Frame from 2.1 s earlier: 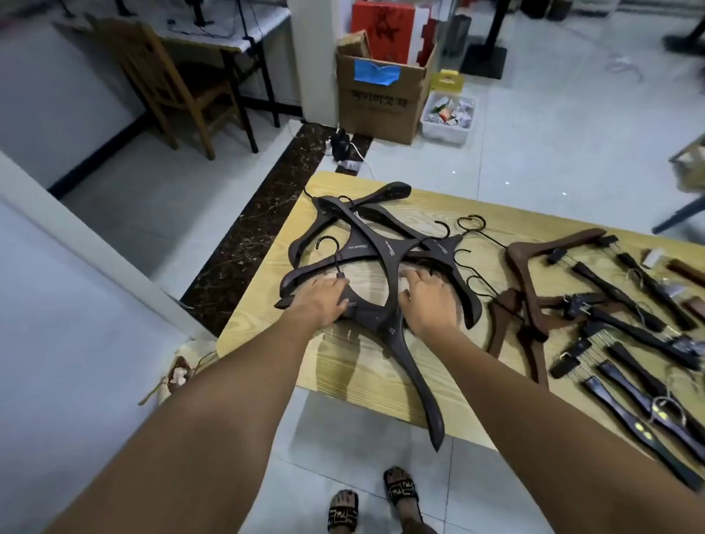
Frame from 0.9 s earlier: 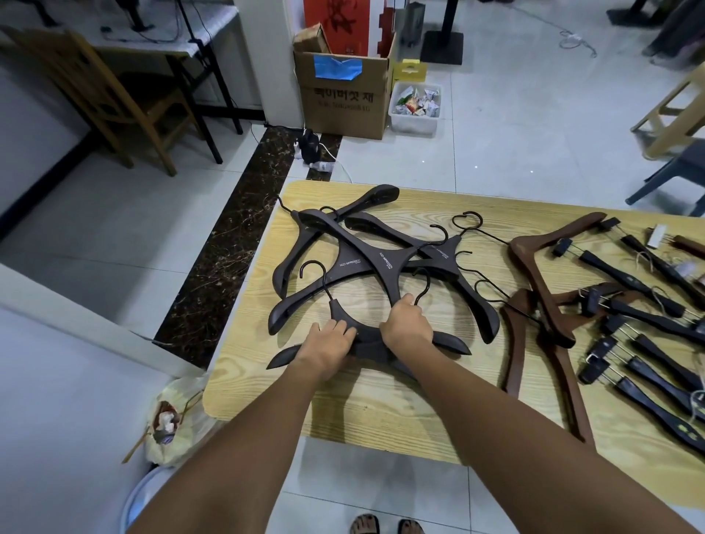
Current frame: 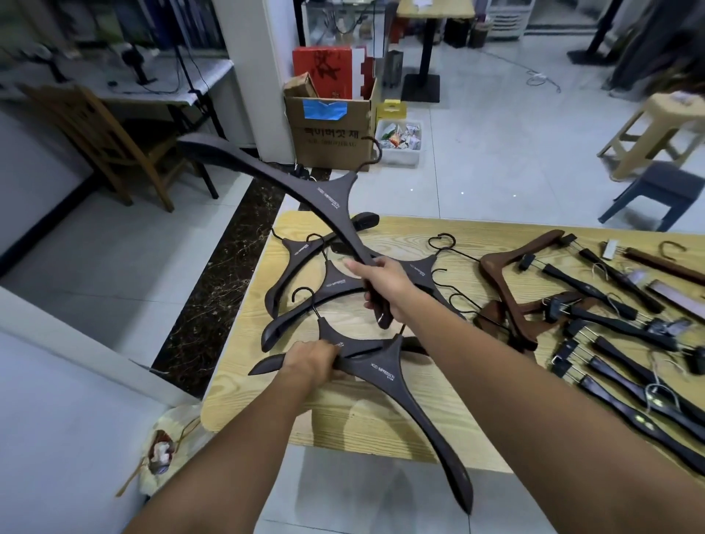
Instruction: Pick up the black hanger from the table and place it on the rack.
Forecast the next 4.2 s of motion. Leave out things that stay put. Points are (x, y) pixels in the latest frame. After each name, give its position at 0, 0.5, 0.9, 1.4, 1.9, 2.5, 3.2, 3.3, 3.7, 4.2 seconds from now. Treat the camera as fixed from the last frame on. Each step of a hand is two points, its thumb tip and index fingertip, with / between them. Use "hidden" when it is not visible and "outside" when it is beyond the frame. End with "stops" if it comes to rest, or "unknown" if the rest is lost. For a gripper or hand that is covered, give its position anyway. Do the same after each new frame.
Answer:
black hanger: (334, 344) (342, 317) (319, 273) (292, 252) (327, 246) (274, 342) outside hidden hidden hidden
black hanger: (333, 201) (323, 181) (309, 132) (235, 81) (248, 102) (132, 189) hidden hidden hidden hidden
left hand: (349, 372)/(336, 353) (323, 324)/(318, 315) (307, 279)/(281, 264) (277, 264)/(252, 256) (273, 260)/(273, 234) (286, 377)/(254, 396) unknown
right hand: (343, 263)/(361, 271) (389, 224)/(398, 223) (379, 185)/(391, 158) (311, 133)/(332, 124) (338, 135)/(352, 122) (257, 246)/(273, 224) unknown

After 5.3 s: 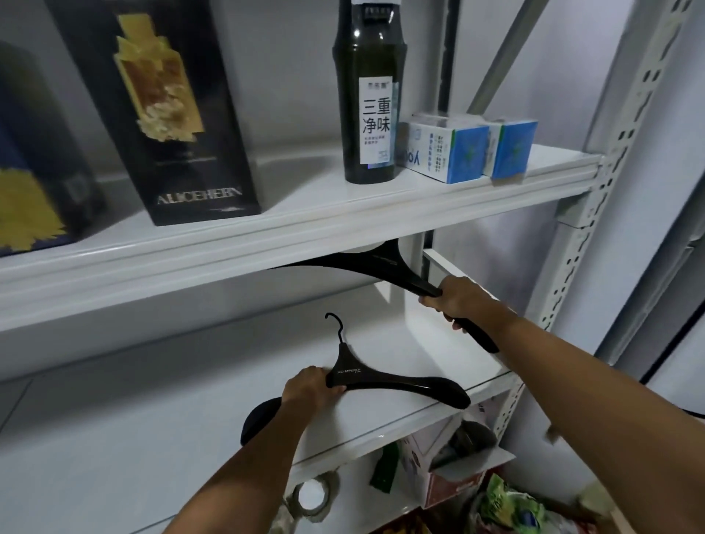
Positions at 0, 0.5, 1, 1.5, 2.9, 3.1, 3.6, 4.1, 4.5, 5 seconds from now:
black hanger: (348, 371) (350, 331) (358, 328) (353, 328) (353, 328) (353, 328) (353, 328) hidden hidden hidden
black hanger: (384, 261) (391, 257) (379, 291) (369, 343) (373, 350) (373, 350) (373, 350) hidden hidden hidden
left hand: (344, 383)/(334, 378) (349, 335)/(335, 325) (362, 353)/(363, 344) (347, 364)/(330, 348) (343, 355)/(332, 331) (365, 327)/(360, 310) (537, 307)/(532, 283) outside unknown
right hand: (420, 298)/(442, 307) (421, 283)/(437, 288) (413, 314)/(428, 313) (410, 352)/(422, 346) (403, 328)/(409, 309) (421, 313)/(423, 292) (583, 312)/(595, 286) outside unknown

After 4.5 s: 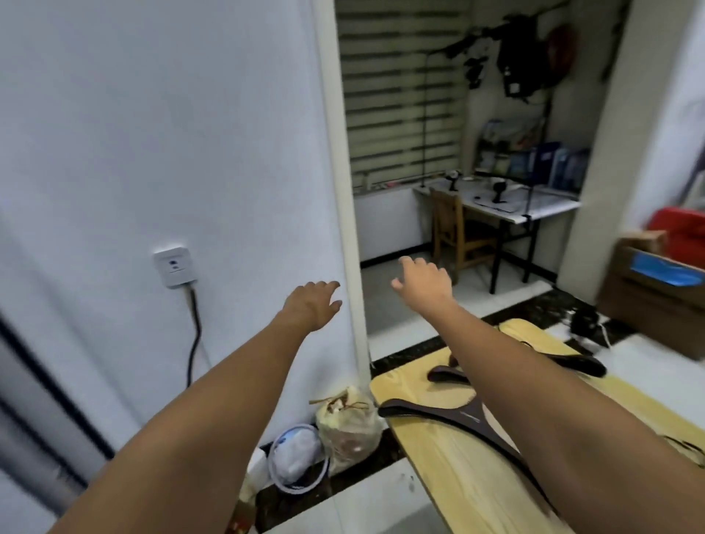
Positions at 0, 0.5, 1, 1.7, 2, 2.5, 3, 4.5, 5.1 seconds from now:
black hanger: (471, 417) (471, 417) (471, 417) (475, 409) (464, 374) (464, 368) (466, 368) (430, 359) (343, 368)
black hanger: (454, 374) (454, 374) (454, 374) (454, 374) (454, 374) (505, 328) (512, 336) (504, 305) (389, 284)
left hand: (338, 297)/(335, 280) (465, 366)/(460, 353) (464, 425)/(457, 405) (455, 410)/(446, 401) (447, 379)/(443, 369) (447, 371)/(438, 364) (453, 374)/(442, 364) (420, 368)/(403, 357) (331, 383)/(312, 372)
right hand: (397, 278)/(404, 264) (526, 339)/(537, 323) (552, 392)/(566, 378) (547, 398)/(561, 390) (563, 399)/(577, 391) (545, 421)/(555, 408) (556, 430)/(559, 421) (516, 355)/(534, 357) (418, 310)/(435, 306)

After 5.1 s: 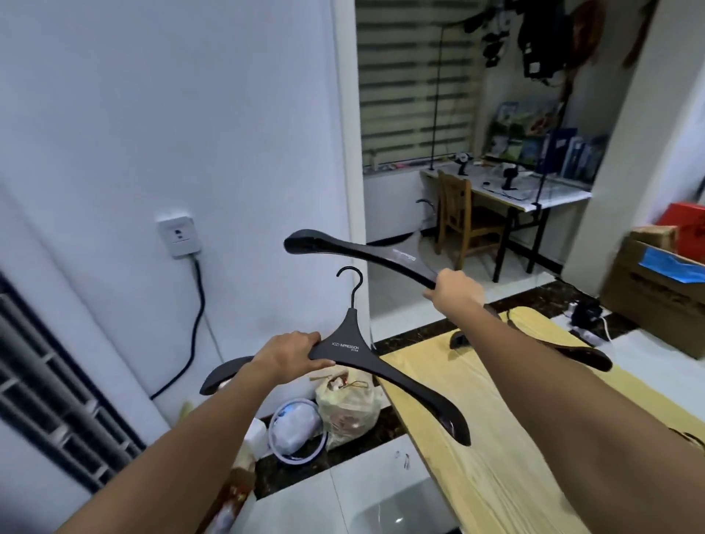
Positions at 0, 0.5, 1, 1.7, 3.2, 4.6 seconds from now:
black hanger: (347, 345) (252, 359) (98, 431) outside outside outside
black hanger: (405, 257) (242, 263) (79, 326) outside outside hidden
left hand: (334, 358)/(315, 347) (227, 381)/(204, 377) (55, 478)/(21, 478) outside outside unknown
right hand: (426, 289)/(443, 286) (278, 301)/(291, 298) (146, 355)/(164, 344) outside outside unknown

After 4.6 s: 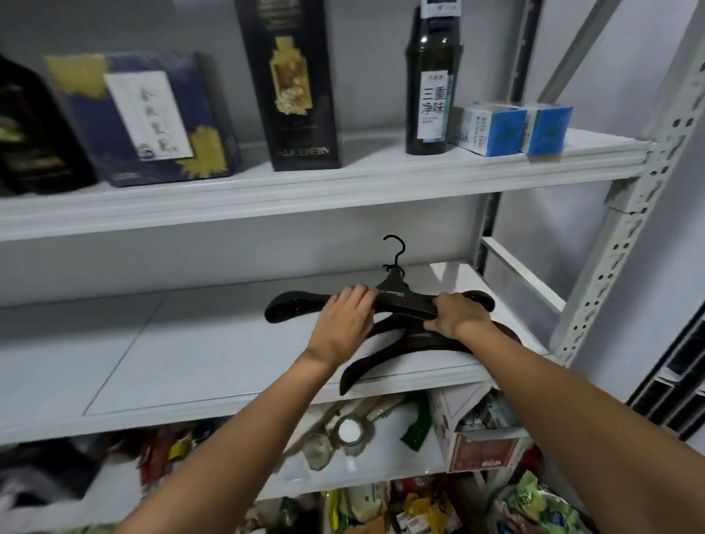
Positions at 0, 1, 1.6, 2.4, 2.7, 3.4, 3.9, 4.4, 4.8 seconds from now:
black hanger: (392, 294) (219, 307) (238, 301) (240, 297) (234, 297) (229, 306) hidden hidden hidden
left hand: (370, 311)/(371, 298) (197, 312)/(198, 303) (204, 320)/(206, 319) (215, 307)/(217, 290) (221, 300)/(221, 279) (409, 288)/(415, 256) outside unknown
right hand: (424, 324)/(436, 317) (264, 329)/(275, 319) (285, 320)/(287, 314) (283, 319)/(283, 299) (268, 310)/(274, 291) (446, 299)/(475, 273) unknown

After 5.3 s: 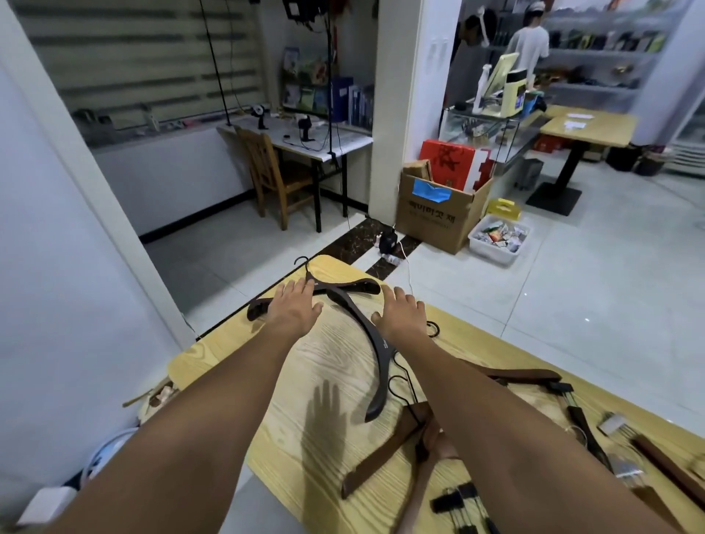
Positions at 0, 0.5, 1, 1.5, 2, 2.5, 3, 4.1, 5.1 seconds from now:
black hanger: (313, 285) (313, 285) (313, 285) (313, 285) (313, 285) (311, 287) (315, 287) (304, 258) (298, 250)
black hanger: (384, 348) (384, 348) (384, 348) (382, 333) (387, 327) (385, 332) (391, 320) (398, 292) (392, 290)
left hand: (320, 298)/(309, 274) (337, 287)/(335, 268) (324, 292)/(326, 276) (321, 278)/(324, 264) (305, 288)/(308, 274) (295, 303)/(294, 285) (282, 299)/(289, 291) (279, 278)/(277, 268) (272, 271)/(271, 261)
right hand: (373, 311)/(386, 283) (375, 339)/(390, 328) (384, 367)/(396, 359) (376, 367)/(383, 359) (374, 358)/(387, 349) (371, 362)/(382, 354) (370, 349)/(382, 344) (372, 312)/(374, 322) (365, 307)/(367, 312)

